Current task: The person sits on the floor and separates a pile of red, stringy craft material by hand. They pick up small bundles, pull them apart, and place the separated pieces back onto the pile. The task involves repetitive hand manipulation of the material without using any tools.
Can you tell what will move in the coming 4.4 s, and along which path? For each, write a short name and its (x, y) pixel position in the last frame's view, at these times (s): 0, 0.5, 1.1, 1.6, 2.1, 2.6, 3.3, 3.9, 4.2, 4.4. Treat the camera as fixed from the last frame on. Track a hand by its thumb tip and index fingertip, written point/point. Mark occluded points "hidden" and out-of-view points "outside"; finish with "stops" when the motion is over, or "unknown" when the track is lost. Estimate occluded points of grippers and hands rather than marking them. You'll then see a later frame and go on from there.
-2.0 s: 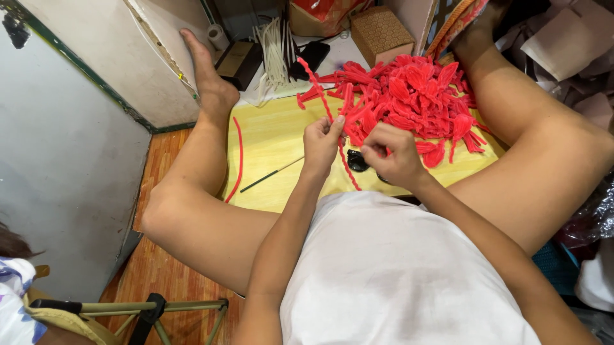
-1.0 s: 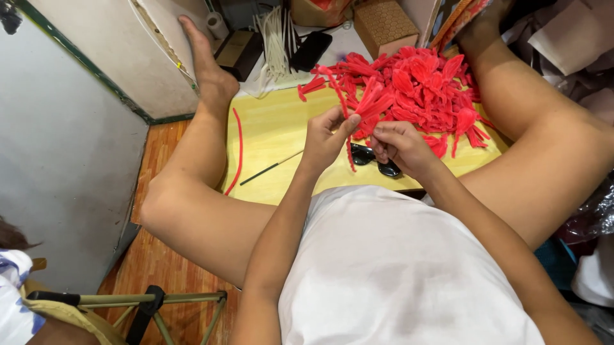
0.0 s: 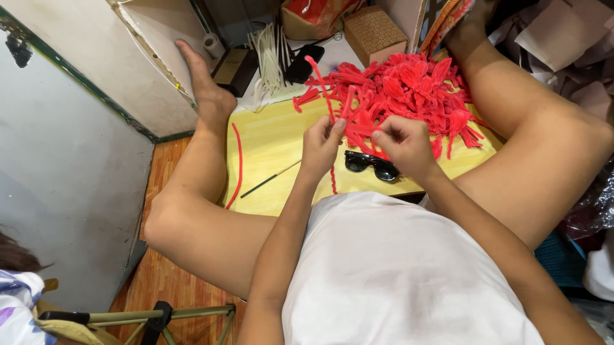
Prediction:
red pipe-cleaner bundle: (351, 129) (351, 132) (350, 134) (349, 136) (362, 133) (363, 137) (360, 133) (352, 132) stops
left hand: (342, 121)/(341, 134) (348, 128)/(344, 137) (343, 130)/(336, 143) (340, 132)/(338, 142) (353, 137)/(352, 135) (354, 138)/(352, 136) (347, 133)/(351, 141) (340, 126)/(340, 130) stops
right hand: (375, 133)/(378, 140) (373, 132)/(373, 139) (362, 140)/(362, 132) (365, 141)/(366, 138) (374, 136)/(375, 125) (378, 128)/(378, 121) (382, 127)/(378, 118) (378, 127)/(375, 138) (372, 135)/(373, 142) (378, 132)/(377, 140)

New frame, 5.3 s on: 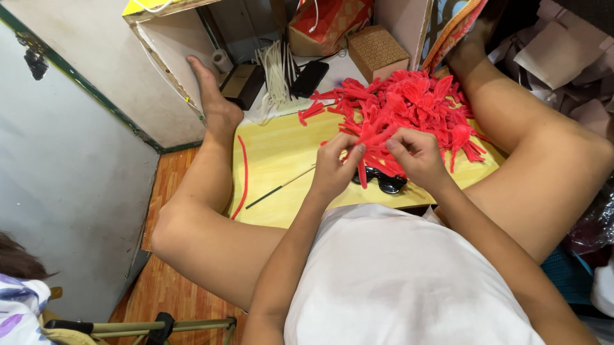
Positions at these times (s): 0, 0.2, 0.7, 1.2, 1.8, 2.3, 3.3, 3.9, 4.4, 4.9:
red pipe-cleaner bundle: (370, 144) (363, 148) (371, 143) (375, 142) (373, 140) (370, 144) (379, 139) (393, 127) (394, 123) (388, 122)
left hand: (366, 146)/(364, 148) (353, 140)/(355, 145) (362, 143)/(360, 144) (364, 147)/(361, 146) (362, 140)/(362, 142) (357, 144)/(359, 151) (368, 146)/(370, 143) (355, 146)/(358, 144) (336, 140)/(335, 138) (322, 136)/(329, 128)
right hand: (387, 140)/(389, 153) (381, 142)/(384, 155) (392, 138)/(391, 144) (393, 138)/(390, 142) (395, 134)/(393, 136) (387, 140)/(388, 143) (394, 131)/(390, 132) (432, 106)/(421, 109) (460, 100)/(443, 102) (473, 100)/(450, 103)

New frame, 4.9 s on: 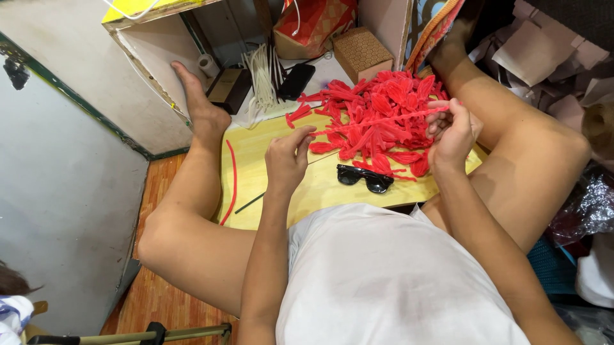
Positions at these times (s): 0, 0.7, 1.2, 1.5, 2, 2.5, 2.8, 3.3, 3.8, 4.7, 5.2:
red pipe-cleaner bundle: (374, 123) (371, 123) (362, 121) (364, 132) (382, 127) (370, 130) (367, 133) (363, 135) (357, 158) (357, 148) (359, 150)
left hand: (309, 139)/(316, 130) (304, 137)/(310, 131) (304, 132)/(309, 126) (319, 139)/(326, 132) (330, 143)/(327, 128) (368, 158)/(375, 128) (362, 157)/(375, 125) (353, 153)/(375, 136) (336, 145)/(369, 138) (352, 153)/(359, 137) (365, 162)/(371, 147)
right hand: (456, 99)/(434, 102) (453, 103)/(433, 103) (384, 125)/(380, 115) (382, 125)/(384, 139) (396, 119)/(407, 126) (371, 136)/(386, 138) (366, 145)/(375, 144) (362, 145)/(361, 147) (355, 179)/(361, 182) (366, 143)/(370, 139) (377, 133)/(375, 137)

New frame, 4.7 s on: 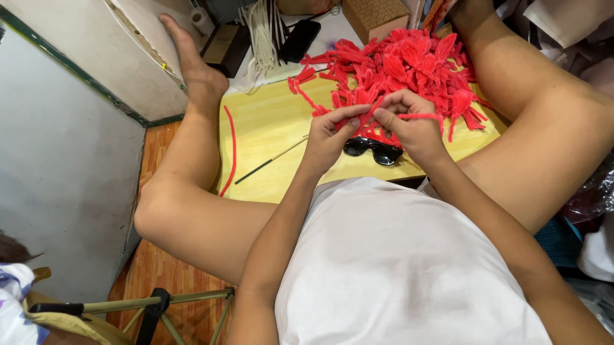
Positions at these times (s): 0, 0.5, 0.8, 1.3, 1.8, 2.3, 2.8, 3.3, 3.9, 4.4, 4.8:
red pipe-cleaner bundle: (365, 115) (367, 118) (357, 108) (369, 116) (368, 115) (368, 123) (364, 133) (370, 150) (362, 120) stops
left hand: (359, 121)/(368, 104) (374, 131)/(380, 115) (349, 115)/(355, 102) (368, 129)/(377, 121) (370, 132)/(379, 114) (374, 147)/(387, 132) (378, 168)/(398, 159) (383, 155)/(401, 168) (343, 117)/(368, 87) (358, 124)/(374, 86) (351, 111)/(364, 87)
right hand: (374, 110)/(379, 106) (387, 99)/(385, 103) (401, 89)/(406, 124) (428, 75)/(432, 98) (385, 111)/(386, 107) (379, 114)/(382, 107) (363, 132)/(366, 124) (359, 139)/(362, 140) (377, 113)/(373, 105) (380, 115)/(370, 107) (369, 121)/(371, 113)

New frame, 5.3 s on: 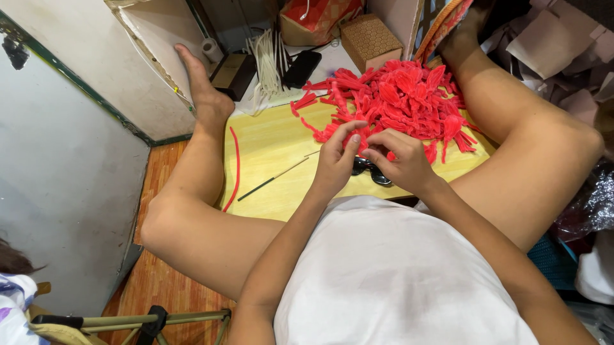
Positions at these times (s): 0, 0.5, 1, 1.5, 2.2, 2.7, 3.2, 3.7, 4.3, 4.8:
red pipe-cleaner bundle: (361, 142) (362, 144) (360, 143) (366, 157) (369, 174) (357, 136) (360, 134) (361, 141) (365, 145) (364, 146)
left hand: (358, 137)/(366, 122) (366, 143)/(378, 132) (376, 158)/(380, 149) (380, 188)/(396, 178) (383, 176)/(394, 188) (337, 131)/(362, 111) (358, 138)/(356, 103) (356, 135)/(366, 122) (364, 142)/(379, 127) (358, 138)/(368, 117)
right hand: (364, 149)/(366, 144) (372, 147)/(370, 145) (378, 139)/(373, 134) (373, 152)/(369, 143) (362, 160)/(366, 166) (373, 133)/(363, 141) (376, 134)/(372, 142) (365, 150)/(365, 146) (361, 164)/(371, 155) (366, 156)/(369, 152)

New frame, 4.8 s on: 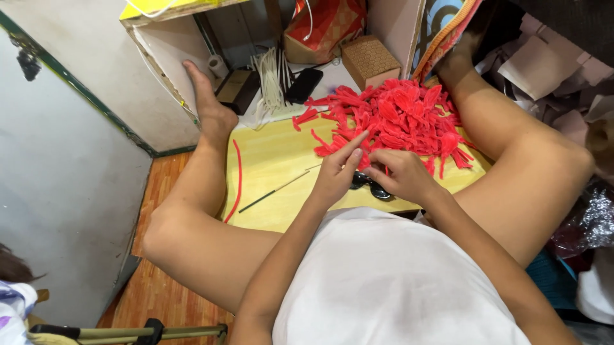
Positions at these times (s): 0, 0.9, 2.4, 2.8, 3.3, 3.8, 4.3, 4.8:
red pipe-cleaner bundle: (363, 160) (362, 158) (358, 169) (358, 175) (365, 193) (369, 167) (372, 161) (373, 156)
left hand: (357, 152)/(367, 132) (360, 158)/(371, 139) (370, 188)/(385, 185) (362, 200)/(388, 192) (381, 169)/(390, 212) (369, 165)/(374, 159) (370, 165)/(376, 169) (363, 162)/(365, 164)
right hand: (365, 170)/(367, 166) (367, 165)/(372, 169) (370, 164)/(369, 163) (363, 170)/(360, 172) (362, 176)/(359, 181) (373, 157)/(373, 160) (371, 158)/(371, 161) (392, 143)/(380, 152)

